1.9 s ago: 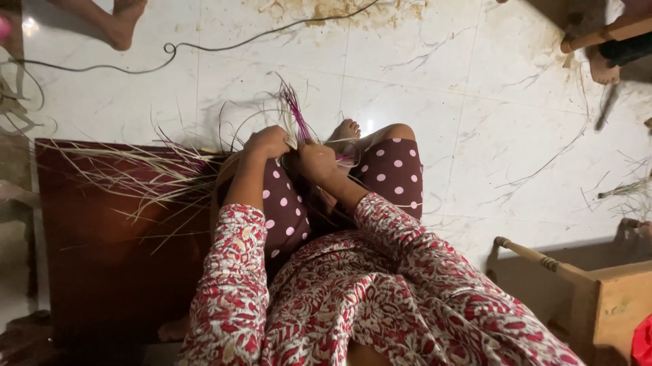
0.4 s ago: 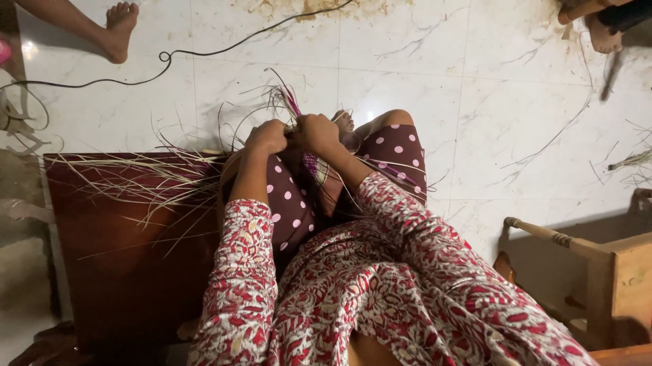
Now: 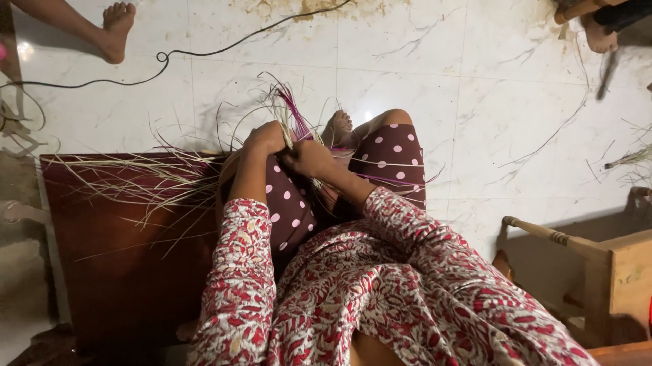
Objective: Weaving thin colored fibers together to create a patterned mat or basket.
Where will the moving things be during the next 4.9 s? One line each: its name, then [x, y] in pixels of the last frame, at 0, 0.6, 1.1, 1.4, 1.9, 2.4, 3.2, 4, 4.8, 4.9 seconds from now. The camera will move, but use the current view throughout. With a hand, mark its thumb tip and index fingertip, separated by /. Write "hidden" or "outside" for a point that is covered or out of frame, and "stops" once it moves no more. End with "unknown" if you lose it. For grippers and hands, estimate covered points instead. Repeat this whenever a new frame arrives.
purple and cream woven fiber piece: [295, 150] [309, 160] [296, 152] [299, 154] [296, 154] [308, 161] [305, 160] [309, 160] [305, 160] [311, 160]
left hand: [280, 144]/[283, 143] [279, 142]/[285, 142] [291, 140]/[291, 140] [295, 142]/[286, 147] [293, 143]/[294, 145] [286, 142]/[292, 141] [289, 141]/[292, 142] [286, 139]/[292, 141] [291, 143]/[295, 142] [285, 141]/[291, 140]
right hand: [285, 161]/[295, 159] [288, 135]/[296, 137] [294, 145]/[301, 142] [293, 137]/[301, 135] [298, 152]/[307, 159] [298, 135]/[305, 133] [298, 137]/[303, 133] [302, 132]/[307, 134] [305, 136]/[313, 139] [296, 138]/[303, 140]

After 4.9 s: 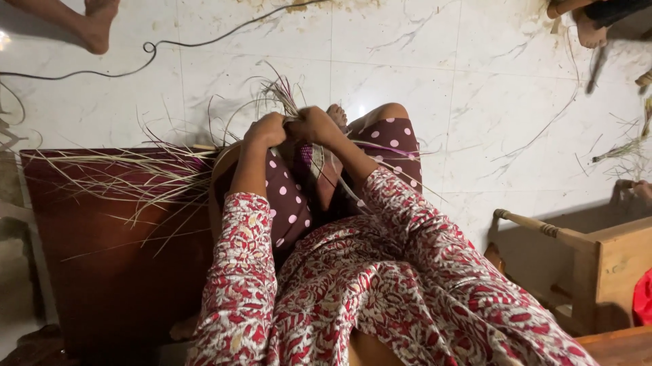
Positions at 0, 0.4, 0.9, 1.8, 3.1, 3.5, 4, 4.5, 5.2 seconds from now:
purple and cream woven fiber piece: [306, 155] [297, 153] [295, 151] [295, 148] [299, 143] [298, 150] [306, 151] [293, 142] [292, 143]
left hand: [279, 136]/[286, 135] [286, 133]/[290, 136] [288, 135]/[288, 135] [290, 135]/[290, 135] [293, 135]/[291, 136] [292, 135]/[293, 136] [296, 130]/[297, 127] [299, 125]/[293, 121] [283, 114]/[285, 113]
right hand: [290, 132]/[297, 135] [298, 132]/[307, 129] [300, 137]/[308, 139] [299, 148]/[309, 152] [308, 135]/[308, 129] [303, 130]/[309, 135] [306, 101]/[309, 90] [308, 167]/[305, 159] [309, 161]/[307, 155]

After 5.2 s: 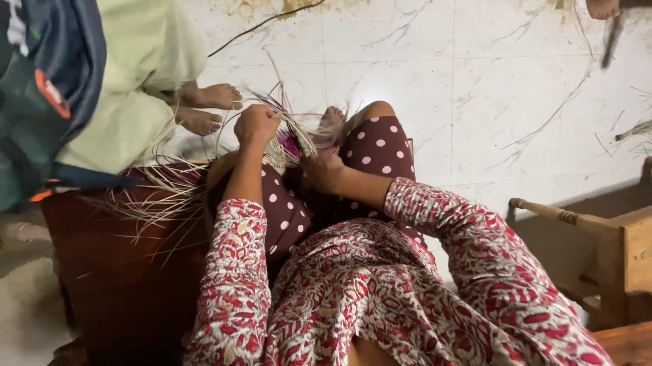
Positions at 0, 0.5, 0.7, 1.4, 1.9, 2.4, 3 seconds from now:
purple and cream woven fiber piece: [286, 148] [287, 151] [291, 158] [289, 153] [290, 160] stops
left hand: [275, 120]/[277, 119] [269, 113]/[275, 109] [282, 107]/[283, 104] [271, 87]/[268, 84] [275, 59]/[276, 59] [215, 67]/[222, 72] [207, 70]/[157, 51]
right hand: [303, 165]/[302, 159] [318, 176]/[317, 164] [312, 133]/[311, 127] [318, 156]/[318, 158] [321, 101]/[319, 99] [354, 211]/[353, 208] [352, 182]/[335, 178]

